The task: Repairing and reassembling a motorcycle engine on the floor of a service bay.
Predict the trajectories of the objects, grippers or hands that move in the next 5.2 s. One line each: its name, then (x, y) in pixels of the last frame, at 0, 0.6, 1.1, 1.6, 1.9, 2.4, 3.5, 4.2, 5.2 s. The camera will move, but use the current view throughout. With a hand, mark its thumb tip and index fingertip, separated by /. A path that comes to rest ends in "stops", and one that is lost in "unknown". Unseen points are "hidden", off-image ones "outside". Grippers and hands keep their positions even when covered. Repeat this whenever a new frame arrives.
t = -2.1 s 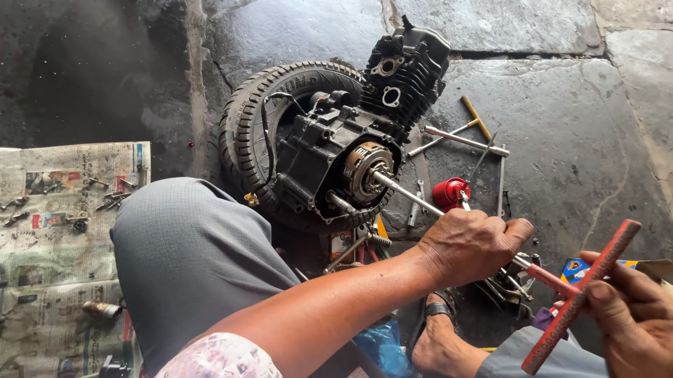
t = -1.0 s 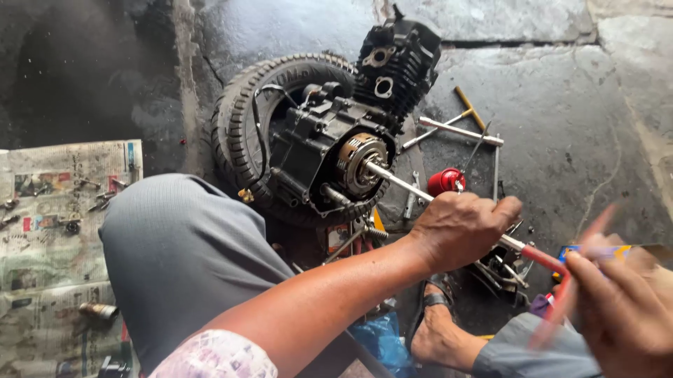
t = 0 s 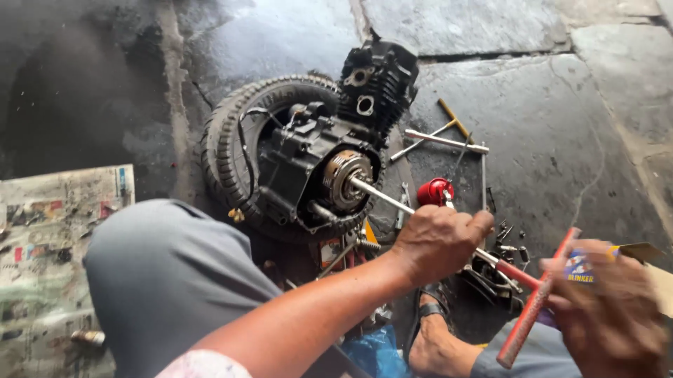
left hand: (481, 228)/(476, 226) (478, 240)/(482, 234) (476, 238)/(478, 232) (471, 232)/(469, 230) (470, 234)/(472, 231) (479, 244)/(476, 238) (472, 237)/(472, 232) (470, 228)/(479, 219) (476, 230)/(470, 227)
right hand: (563, 276)/(586, 254) (539, 290)/(542, 275) (536, 292)/(544, 272) (546, 282)/(557, 265) (537, 285)/(556, 266) (547, 301)/(548, 283) (548, 280)/(516, 284) (549, 274)/(543, 258) (553, 281)/(535, 278)

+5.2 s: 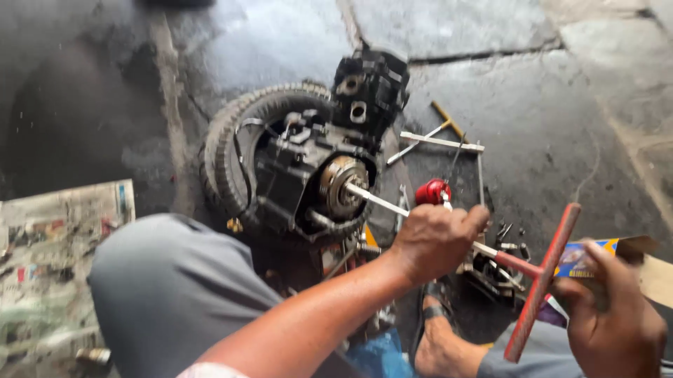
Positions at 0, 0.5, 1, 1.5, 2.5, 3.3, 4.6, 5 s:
red T-handle socket wrench: (485, 250) (480, 246) (477, 242) (488, 263) (487, 253) (483, 245) (479, 254) (500, 260)
left hand: (477, 223)/(472, 219) (472, 226)/(471, 222) (477, 224)/(473, 220) (477, 242)/(481, 234) (475, 235)/(474, 230) (473, 226)/(467, 220) (469, 236)/(468, 231) (484, 236)/(488, 229)
right hand: (557, 270)/(539, 267) (534, 266)/(531, 266) (544, 262)/(509, 273) (536, 283)/(527, 267) (541, 288)/(530, 270) (523, 276)/(539, 241) (531, 289)/(532, 270) (558, 280)/(555, 263)

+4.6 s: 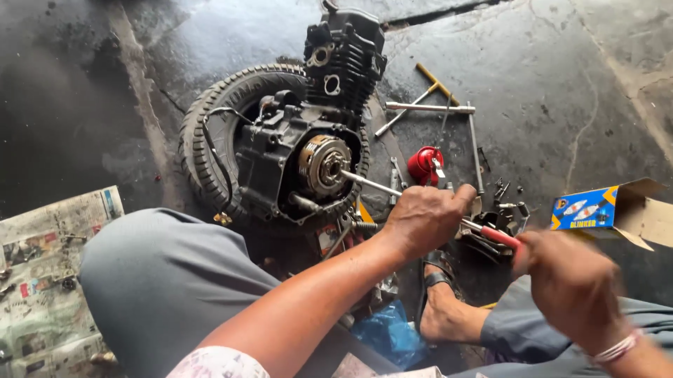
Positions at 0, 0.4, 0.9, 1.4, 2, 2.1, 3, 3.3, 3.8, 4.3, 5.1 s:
red T-handle socket wrench: (472, 226) (493, 230) (482, 226) (481, 222) (483, 220) (487, 211) (480, 215) (479, 223) (479, 216) (478, 216) (476, 231)
left hand: (461, 209)/(460, 204) (475, 207)/(478, 200) (470, 203)/(470, 193) (469, 199)/(469, 190) (467, 192)/(471, 184) (469, 192)/(470, 186) (463, 188)/(466, 183) (457, 191)/(460, 187) (456, 193)/(461, 185) (457, 187)/(458, 182) (463, 205)/(461, 200)
right hand: (525, 256)/(525, 237) (552, 244)/(549, 228) (540, 244)/(539, 223) (535, 254)/(531, 237) (541, 237)/(547, 224) (566, 222)/(560, 217) (533, 243)/(539, 218) (570, 230)/(563, 220) (548, 238)/(569, 220) (559, 234)/(553, 229) (537, 263)/(517, 238)

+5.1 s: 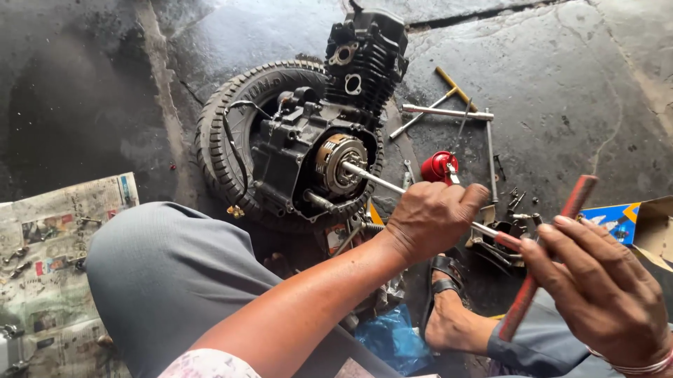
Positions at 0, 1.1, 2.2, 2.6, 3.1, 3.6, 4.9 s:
red T-handle socket wrench: (485, 230) (486, 233) (485, 235) (491, 243) (503, 251) stops
left hand: (472, 204)/(471, 198) (472, 211)/(469, 208) (464, 212)/(469, 205) (473, 220)/(480, 210) (501, 234)/(501, 223) (506, 238)/(504, 222) (494, 245)/(497, 223)
right hand: (547, 265)/(528, 239) (546, 268)/(528, 247) (544, 273)/(536, 244) (549, 275)/(546, 251) (550, 277)/(540, 271) (607, 280)/(599, 291) (553, 280)/(563, 263)

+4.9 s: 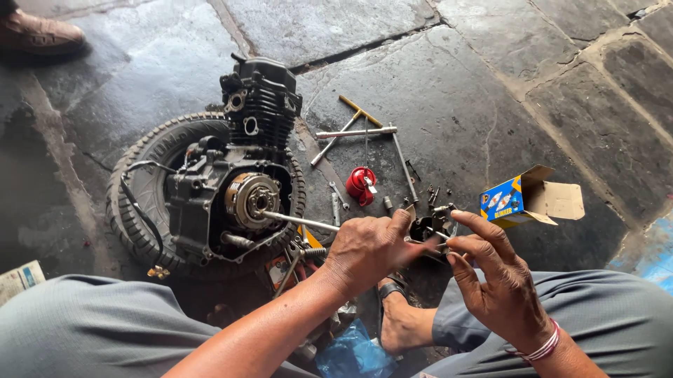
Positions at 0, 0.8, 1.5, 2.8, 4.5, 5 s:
red T-handle socket wrench: (408, 243) (402, 245) (404, 244) (391, 243) hidden hidden
left hand: (404, 240)/(400, 220) (400, 237)/(397, 227) (398, 230)/(395, 223) (375, 226)/(376, 214) unknown
right hand: (450, 259)/(452, 242) (497, 254)/(507, 252) (446, 263)/(454, 236) (443, 260)/(427, 248) unknown

